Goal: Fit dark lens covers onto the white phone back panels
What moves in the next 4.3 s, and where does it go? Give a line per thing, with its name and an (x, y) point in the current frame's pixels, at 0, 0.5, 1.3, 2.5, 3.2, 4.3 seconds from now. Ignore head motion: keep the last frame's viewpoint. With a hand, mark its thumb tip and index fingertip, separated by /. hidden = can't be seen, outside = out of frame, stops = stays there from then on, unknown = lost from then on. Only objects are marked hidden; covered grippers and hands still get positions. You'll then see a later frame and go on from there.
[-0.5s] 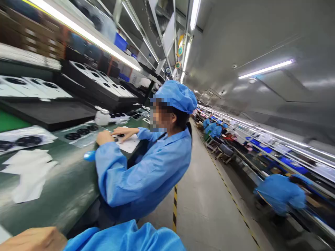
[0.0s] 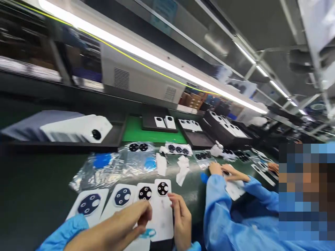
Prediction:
blue protective film: (122, 197) (122, 197) (122, 197) (122, 197) (117, 197) (112, 229)
left hand: (142, 223)/(147, 226) (112, 205)/(122, 204) (118, 187)/(125, 189) (110, 194)/(120, 198) (117, 187)/(115, 194) (75, 204)/(87, 202)
right hand: (174, 200)/(164, 198) (117, 228)/(112, 233) (121, 211)/(114, 212) (119, 215)/(114, 213) (119, 215)/(112, 213) (92, 229)/(86, 240)

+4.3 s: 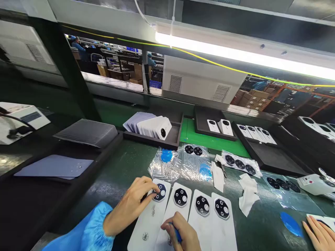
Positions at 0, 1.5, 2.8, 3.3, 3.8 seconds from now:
blue protective film: (159, 192) (156, 194) hidden hidden (188, 237)
right hand: (164, 224)/(159, 230) (165, 208)/(156, 210) unknown

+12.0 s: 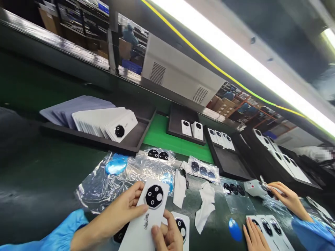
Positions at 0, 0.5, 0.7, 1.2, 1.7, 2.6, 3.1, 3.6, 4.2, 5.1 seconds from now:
white phone back panel: (145, 222) (103, 239) (99, 239) (96, 242) (92, 244) (139, 216) (139, 212) (138, 214) (133, 243) (128, 248)
dark round lens cover: (163, 155) (163, 155) (164, 157) (166, 155) (166, 158) (195, 200) (188, 194) (184, 196) (149, 215) (147, 216)
left hand: (153, 205)/(151, 196) (109, 225)/(113, 209) (107, 223)/(112, 206) (107, 218)/(112, 204) (103, 219)/(110, 203) (143, 197)/(148, 185) (143, 195)/(148, 185) (144, 195)/(148, 184) (139, 226)/(143, 215) (137, 227)/(141, 214)

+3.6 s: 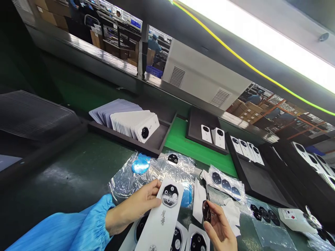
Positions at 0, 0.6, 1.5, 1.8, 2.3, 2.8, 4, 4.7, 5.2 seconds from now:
white phone back panel: (161, 222) outside outside outside outside outside outside outside outside
dark round lens cover: (206, 212) (170, 226) (168, 227) (168, 227) (165, 225) (162, 224) (162, 224) (161, 223) (159, 223)
left hand: (168, 203)/(169, 191) (162, 237)/(165, 224) (161, 238)/(163, 223) (160, 238)/(162, 223) (159, 221)/(160, 223) (160, 211)/(156, 223) (161, 211)/(165, 213) (160, 209)/(160, 222) (160, 213)/(163, 215)
right hand: (208, 217)/(205, 203) (167, 234)/(174, 212) (167, 233)/(172, 214) (168, 233)/(172, 214) (162, 233)/(168, 214) (159, 229)/(167, 211) (162, 228)/(167, 211) (158, 230)/(164, 212) (151, 232)/(163, 212)

